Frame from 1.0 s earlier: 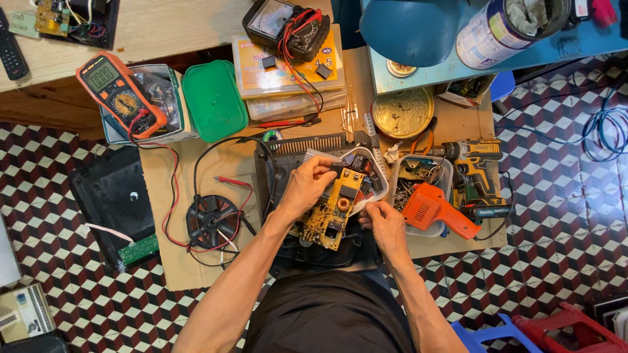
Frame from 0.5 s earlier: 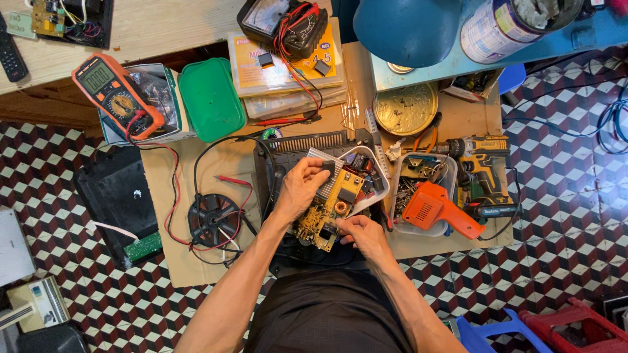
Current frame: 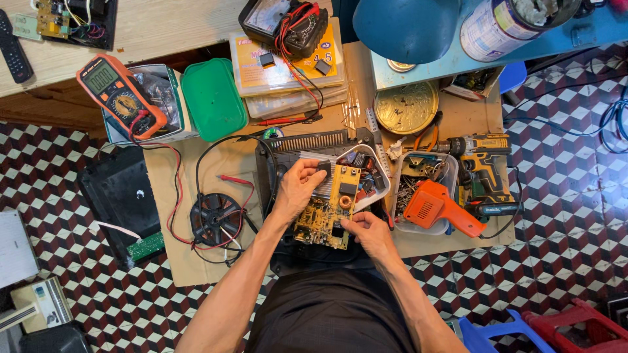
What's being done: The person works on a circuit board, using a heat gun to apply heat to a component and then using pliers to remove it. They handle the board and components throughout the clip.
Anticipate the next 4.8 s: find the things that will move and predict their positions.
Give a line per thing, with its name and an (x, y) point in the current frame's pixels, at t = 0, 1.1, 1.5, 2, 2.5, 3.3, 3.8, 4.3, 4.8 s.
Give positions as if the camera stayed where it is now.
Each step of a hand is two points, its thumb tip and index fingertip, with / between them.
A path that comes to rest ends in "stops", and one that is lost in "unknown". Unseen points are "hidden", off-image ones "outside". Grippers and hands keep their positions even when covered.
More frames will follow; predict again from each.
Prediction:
yellow circuit board with silver heatsink: (328, 204) (326, 205) (335, 191) stops
blue and white pen: hidden hidden hidden hidden hidden hidden (261, 121) (388, 247) (403, 272)
left hand: (323, 173)/(322, 165) (286, 196)/(292, 198) (300, 183)/(305, 177) (327, 192)/(326, 185) (292, 173)/(305, 176) (256, 155)/(271, 159) (290, 133)/(308, 126) (357, 277)/(352, 260) (364, 293)/(357, 311)
right hand: (343, 222)/(349, 224) (410, 224)/(411, 225) (481, 195)/(459, 200) (496, 193)/(480, 206) (328, 89)/(320, 64) outside (309, 128)/(303, 121) (375, 239)/(368, 240) (400, 262)/(389, 275)

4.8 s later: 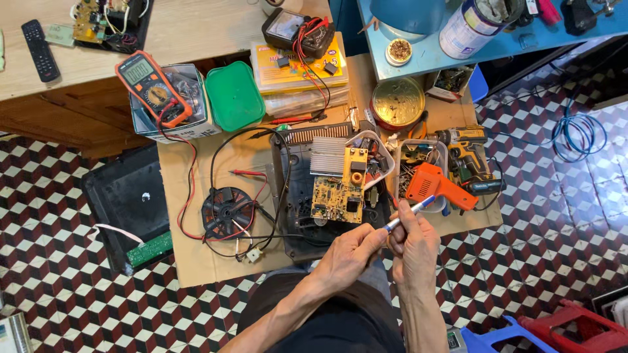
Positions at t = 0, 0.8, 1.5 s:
yellow circuit board with silver heatsink: (339, 183) (339, 191) (338, 199)
blue and white pen: (408, 213) (384, 176) (378, 176)
left hand: (379, 231)/(373, 252) (311, 148)/(312, 155) (311, 152)/(318, 160)
right hand: (405, 208)/(396, 221) (374, 167)/(374, 165) (362, 170)/(363, 171)

